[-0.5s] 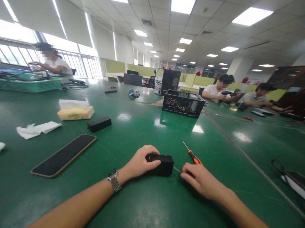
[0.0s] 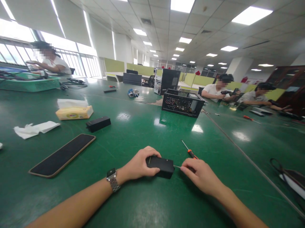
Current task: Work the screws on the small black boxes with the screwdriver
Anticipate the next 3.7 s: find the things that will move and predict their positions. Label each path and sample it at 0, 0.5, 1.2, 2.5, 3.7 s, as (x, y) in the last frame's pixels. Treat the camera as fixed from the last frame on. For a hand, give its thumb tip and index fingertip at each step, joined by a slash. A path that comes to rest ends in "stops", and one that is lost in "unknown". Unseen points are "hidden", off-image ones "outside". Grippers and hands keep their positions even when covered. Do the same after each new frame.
clear tester screwdriver: (179, 167) (183, 169) (179, 167) (182, 169) (197, 148)
left hand: (158, 171)/(162, 160) (162, 177)/(165, 165) (163, 177)/(166, 164) (167, 178)/(166, 164) unknown
right hand: (182, 168)/(184, 174) (187, 169)/(191, 176) (179, 168)/(185, 173) (175, 174)/(173, 171) (193, 155)/(195, 161)

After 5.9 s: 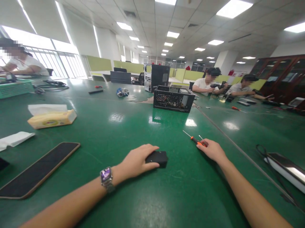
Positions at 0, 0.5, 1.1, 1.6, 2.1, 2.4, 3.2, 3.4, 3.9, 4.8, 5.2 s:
small black box: (155, 159) (169, 161) (166, 161) (164, 161) (165, 161) (164, 161) (164, 161) (164, 161) (164, 161) (161, 160) (159, 159)
orange and black screwdriver: (195, 141) (195, 141) (195, 141) (195, 141) (191, 143) (180, 131) (173, 132) (174, 131) (176, 130) (176, 132) (170, 132)
clear tester screwdriver: (202, 139) (204, 136) (181, 134) (199, 135) (191, 135) (186, 127) (189, 144) (189, 144) (190, 146) (178, 156) (178, 156)
left hand: (158, 162)/(159, 148) (165, 168)/(169, 153) (164, 164)/(166, 155) (163, 164)/(165, 154) (163, 165)/(165, 154) (163, 165)/(165, 154) (163, 165)/(165, 155) (163, 165)/(165, 154) (163, 165)/(165, 154) (159, 164)/(160, 155) (157, 163)/(158, 155)
right hand: (198, 145)/(200, 145) (200, 136)/(197, 130) (185, 138)/(179, 134) (195, 117)/(197, 122) (191, 139)/(188, 135) (187, 131)/(179, 125) (178, 132)/(178, 131) (178, 130)/(179, 130) (178, 130)/(180, 130) (178, 130)/(178, 133) (175, 128)/(175, 129)

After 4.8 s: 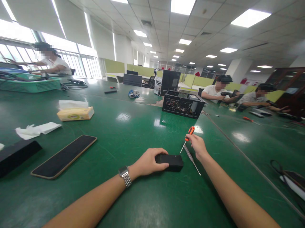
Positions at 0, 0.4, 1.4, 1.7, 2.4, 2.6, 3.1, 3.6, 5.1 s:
orange and black screwdriver: (188, 137) (185, 135) (185, 136) (185, 136) (188, 141) (189, 142) (188, 142) (187, 144) (180, 149)
right hand: (187, 135)/(187, 138) (185, 133)/(185, 134) (183, 137)/(183, 134) (185, 137)/(188, 122) (192, 132)/(189, 132) (191, 132)/(190, 135) (189, 137)/(189, 133) (190, 136)/(190, 135) (184, 139)/(187, 142)

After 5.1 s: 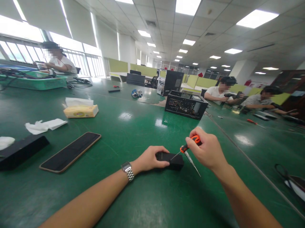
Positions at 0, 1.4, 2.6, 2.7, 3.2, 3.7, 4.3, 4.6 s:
right hand: (187, 139)/(191, 142) (187, 140)/(192, 141) (187, 140)/(187, 139) (188, 140)/(186, 139) (186, 144)/(186, 137) (186, 145)/(186, 138) (186, 145)/(187, 140) (189, 143)/(190, 141)

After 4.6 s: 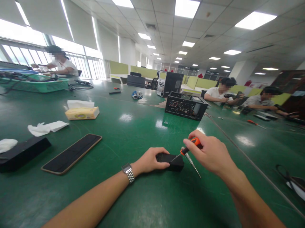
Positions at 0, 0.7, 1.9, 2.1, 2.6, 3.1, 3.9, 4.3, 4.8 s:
clear tester screwdriver: (191, 162) (191, 162) (221, 156) (225, 166) (213, 163) (205, 161) (208, 159) (206, 161) (201, 168)
right hand: (189, 144)/(190, 142) (191, 147)/(188, 140) (206, 154)/(207, 156) (194, 173)/(195, 175) (229, 156)/(235, 159) (205, 163)/(202, 160) (206, 156)/(204, 159) (202, 155)/(201, 162) (202, 164)/(199, 167)

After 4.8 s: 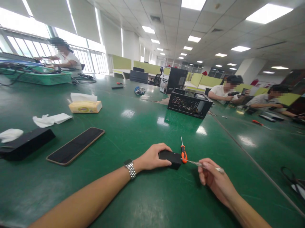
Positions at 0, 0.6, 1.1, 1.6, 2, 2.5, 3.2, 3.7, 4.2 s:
small black box: (170, 159) (173, 160) (173, 161) (175, 159) (174, 158) (172, 154) (176, 156) (175, 160) (172, 161)
clear tester screwdriver: (205, 166) (203, 159) (195, 164) (188, 163) (191, 164) (183, 163) (193, 164) (196, 163) (198, 158)
right hand: (205, 162)/(201, 164) (202, 156)/(203, 164) (194, 163)/(193, 167) (186, 166)/(187, 170) (185, 164)/(185, 166) (182, 165)/(183, 166) (186, 162)/(189, 169) (196, 163)/(198, 169) (200, 159)/(202, 164)

